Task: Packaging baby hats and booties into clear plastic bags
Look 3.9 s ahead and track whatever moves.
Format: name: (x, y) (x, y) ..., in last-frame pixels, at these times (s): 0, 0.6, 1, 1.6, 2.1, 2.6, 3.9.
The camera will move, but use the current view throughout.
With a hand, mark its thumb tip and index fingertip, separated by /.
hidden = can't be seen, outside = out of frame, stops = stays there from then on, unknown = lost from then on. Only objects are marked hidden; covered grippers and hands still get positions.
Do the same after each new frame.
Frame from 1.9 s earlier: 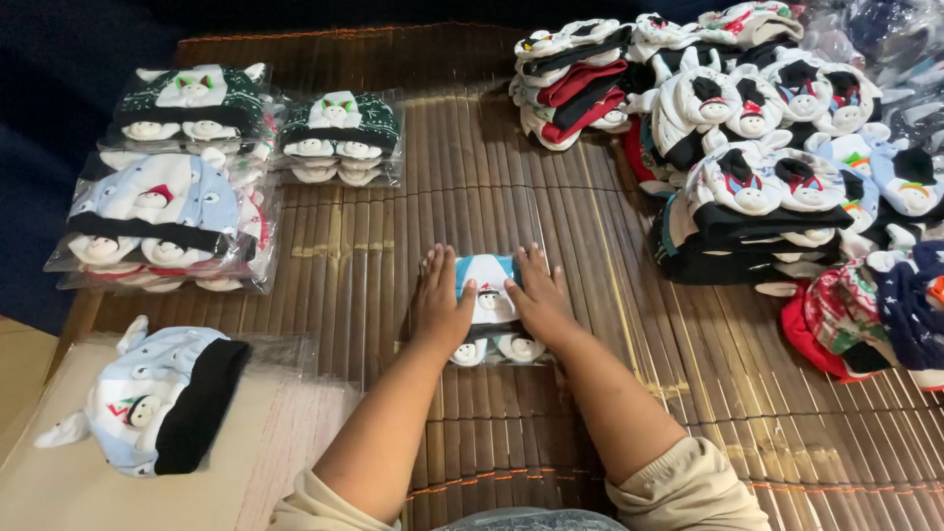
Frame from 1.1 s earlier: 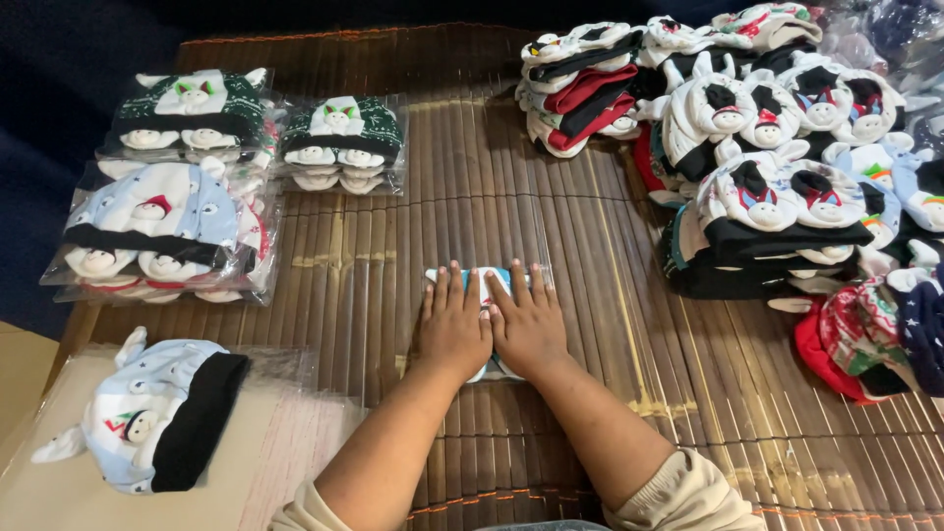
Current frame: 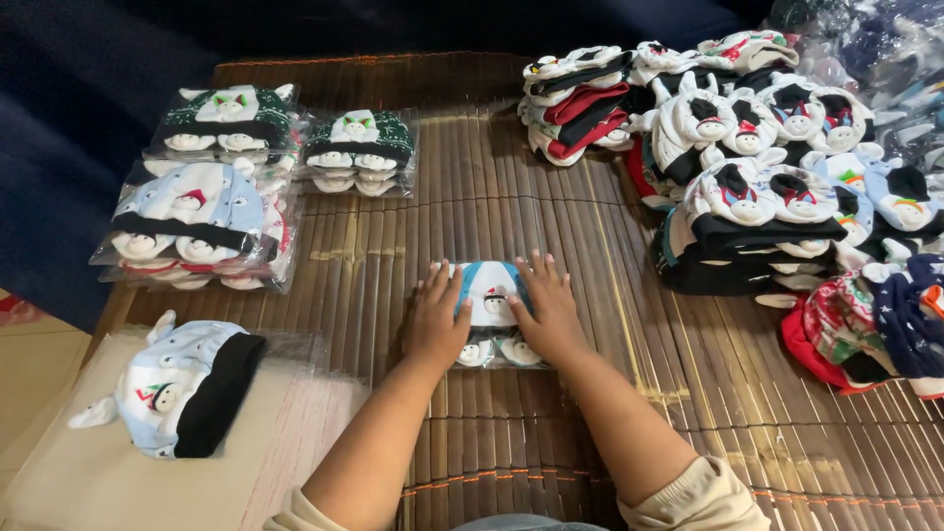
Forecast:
bagged turquoise hat and booties set: (491, 313) (490, 313) (495, 317) (502, 320) (417, 170) (362, 121) (359, 126)
left hand: (469, 301)/(458, 264) (457, 305)/(437, 272) (426, 342)/(417, 355) (464, 307)/(454, 303) (365, 171)/(352, 149) (315, 119)/(307, 109) (360, 186)/(366, 137)
right hand: (510, 297)/(520, 257) (489, 345)/(496, 283) (495, 375)/(488, 316) (503, 388)/(494, 331) (510, 366)/(518, 312) (506, 368)/(513, 320) (507, 370)/(514, 320)

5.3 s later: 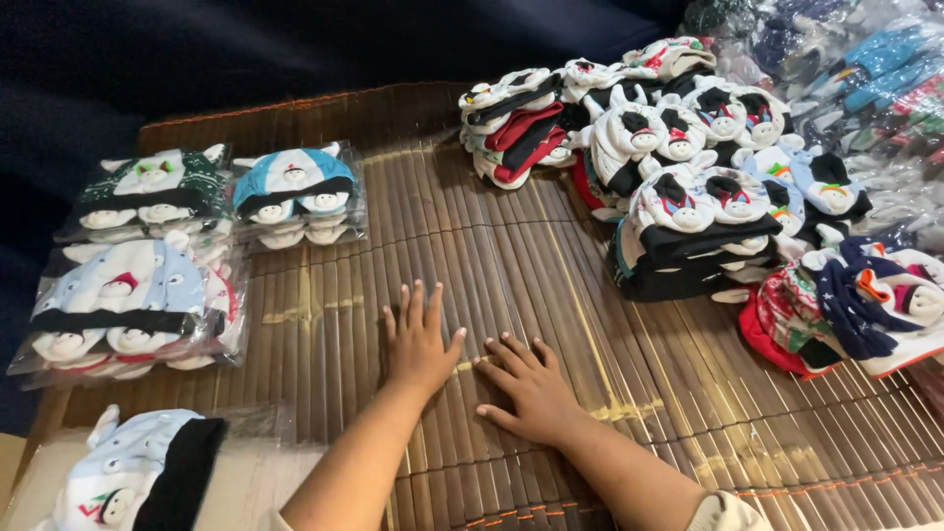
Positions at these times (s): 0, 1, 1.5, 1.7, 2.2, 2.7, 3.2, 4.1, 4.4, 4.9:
stack of red and black hats with booties: (515, 133) (515, 133) (510, 137) (511, 137) (517, 134) (526, 186) (554, 300) (727, 335) (738, 341) (745, 347)
white eared hat with black brim: (512, 102) hidden hidden hidden hidden hidden (564, 280) (747, 320) (757, 320) (757, 321)
white bootie with animal face: (528, 81) (528, 81) (533, 81) (532, 82) (547, 91) (563, 147) (597, 259) (793, 303) (799, 301) (791, 304)
white bootie with animal face: (484, 94) (484, 94) (491, 98) (492, 96) (505, 94) (515, 143) (543, 259) (732, 299) stops
left hand: (460, 330)/(438, 285) (479, 344)/(459, 306) (478, 344)/(457, 304) (478, 345)/(458, 303) (479, 343)/(460, 304) (474, 343)/(454, 304) (469, 338)/(452, 305) (466, 337)/(449, 304) (465, 334)/(448, 301) (701, 308)/(679, 307)
right hand: (480, 409)/(480, 358) (550, 172)/(504, 101) (541, 152)/(505, 118) (534, 150)/(505, 118) (534, 144)/(513, 119) (532, 193)/(517, 169) (567, 305)/(543, 289) (736, 349)/(715, 323) (742, 408)/(742, 326) (823, 299)/(853, 336)

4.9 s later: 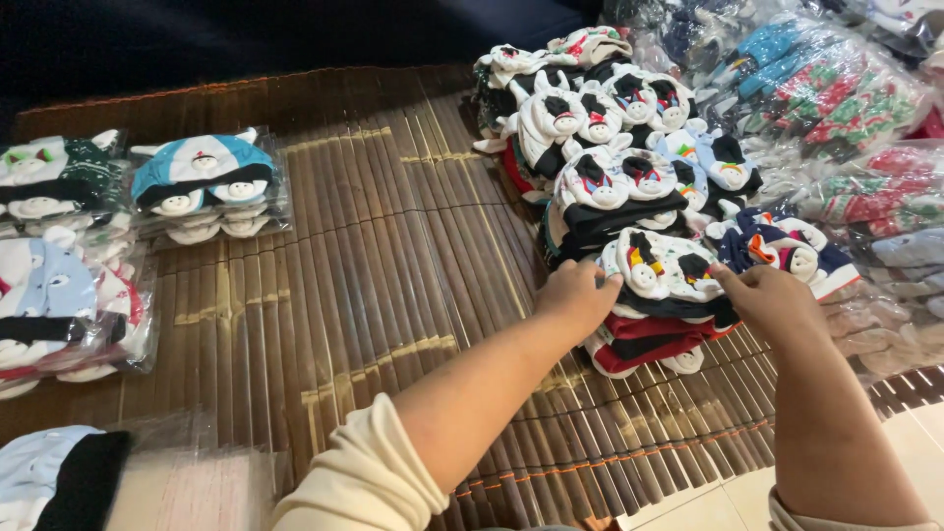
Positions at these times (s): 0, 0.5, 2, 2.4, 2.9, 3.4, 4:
white eared hat with black brim: (664, 289) (679, 289) (564, 278) (396, 335) (385, 336) stops
white bootie with animal face: (690, 271) (698, 269) (599, 261) (431, 332) (435, 337) (459, 307) (485, 304)
white bootie with animal face: (637, 263) (651, 263) (528, 255) (366, 342) (366, 346) (317, 340) (301, 339)
left hand: (617, 279)/(599, 280) (645, 272)/(623, 265) (531, 272)/(519, 210) (366, 355)/(347, 320) (382, 376)/(379, 335) (330, 380)/(335, 339) (333, 370)/(330, 333)
right hand: (718, 268)/(742, 301) (718, 282)/(733, 285) (594, 268)/(630, 235) (434, 342)/(458, 299) (465, 351)/(459, 298) (482, 311)/(472, 311) (427, 386)/(414, 353)

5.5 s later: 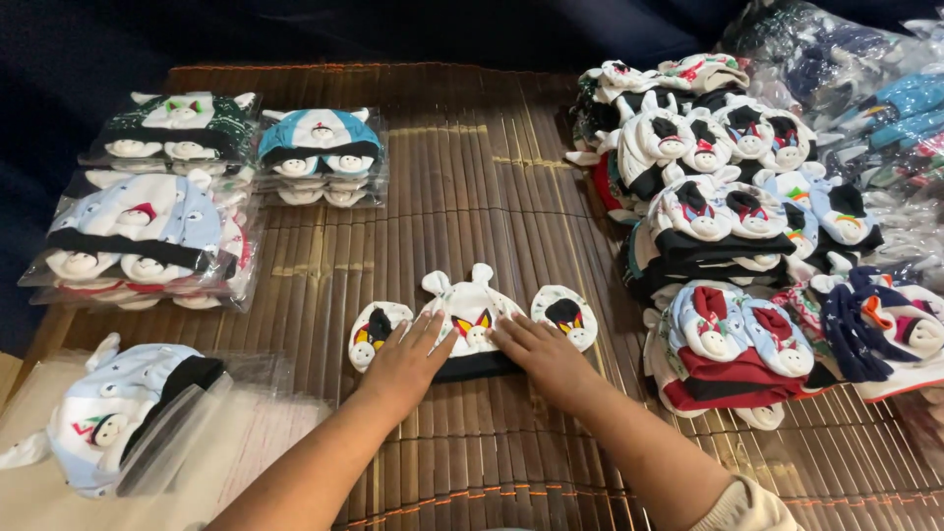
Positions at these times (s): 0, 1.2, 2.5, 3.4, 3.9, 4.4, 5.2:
white bootie with animal face: (563, 317) (563, 317) (584, 316) (486, 337) (509, 341) (507, 358) (503, 369)
left hand: (435, 352)/(455, 330) (473, 387)/(491, 359) (465, 359)/(483, 332) (465, 314)/(479, 299) (492, 313)/(500, 304) (466, 345)/(466, 343) (445, 354)/(446, 347)
right hand: (527, 359)/(490, 331) (429, 314)/(430, 287) (596, 327)/(591, 308) (484, 369)/(460, 348) (498, 354)/(496, 346) (515, 373)/(513, 352) (519, 361)/(516, 346)

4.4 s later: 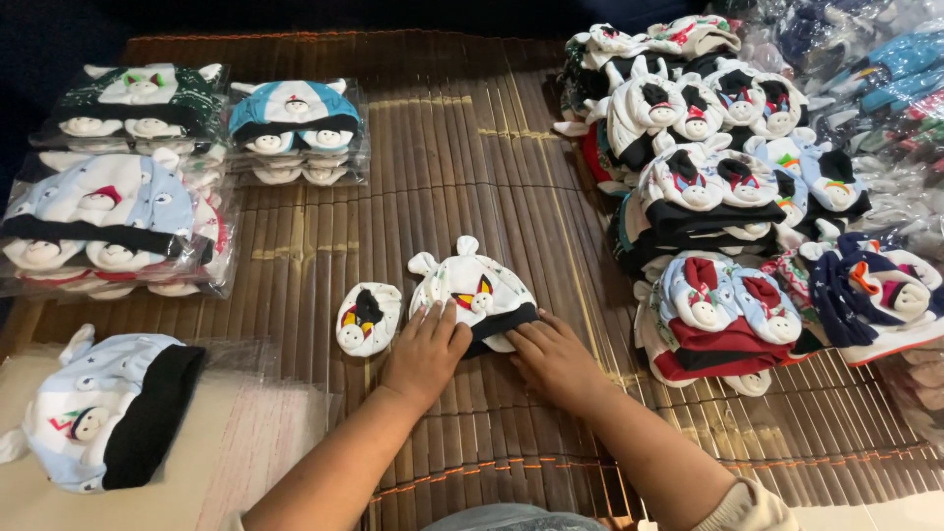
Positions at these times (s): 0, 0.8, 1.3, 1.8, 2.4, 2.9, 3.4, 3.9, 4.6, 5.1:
white bootie with animal face: (503, 338) (497, 359) stops
white bootie with animal face: (367, 319) (367, 319) (367, 319) (370, 317) (424, 289) (500, 301) (502, 301) (533, 290) (451, 339) (447, 346)
left hand: (461, 326)/(460, 324) (440, 336)/(440, 329) (437, 342)/(449, 320) (372, 360)/(368, 313) (441, 346)/(452, 324) (437, 346)/(462, 318) (440, 340)/(460, 317) (452, 323)/(455, 309) (435, 309)/(442, 288) (436, 311)/(452, 299)
right hand: (511, 353)/(508, 331) (515, 341)/(511, 326) (460, 327)/(451, 297) (361, 364)/(368, 315) (447, 286)/(440, 264) (507, 338)/(489, 308) (507, 335)/(489, 307) (539, 313)/(539, 279) (448, 355)/(436, 324) (441, 363)/(436, 343)

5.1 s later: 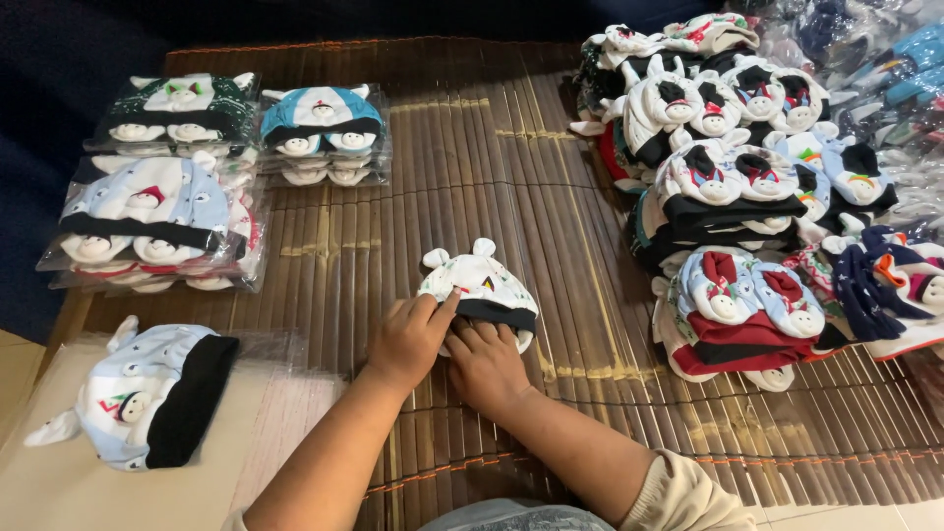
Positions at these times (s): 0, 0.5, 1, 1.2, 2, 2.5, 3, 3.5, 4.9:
white bootie with animal face: (457, 336) (448, 343) (440, 346) (438, 349) (448, 355) stops
left hand: (446, 303)/(462, 291) (428, 317)/(453, 304) (416, 340)/(425, 326) (416, 339)/(419, 325) (425, 339)/(414, 318) (421, 348)/(421, 324) (460, 310)/(446, 273) (465, 317)/(448, 270) (470, 319)/(444, 260)
right hand: (452, 355)/(447, 335) (451, 356)/(457, 347) (442, 358)/(451, 350) (441, 366)/(439, 342) (523, 342)/(518, 320) (527, 343)/(527, 332) (469, 304)/(460, 276) (474, 310)/(466, 276) (476, 327)/(477, 275)

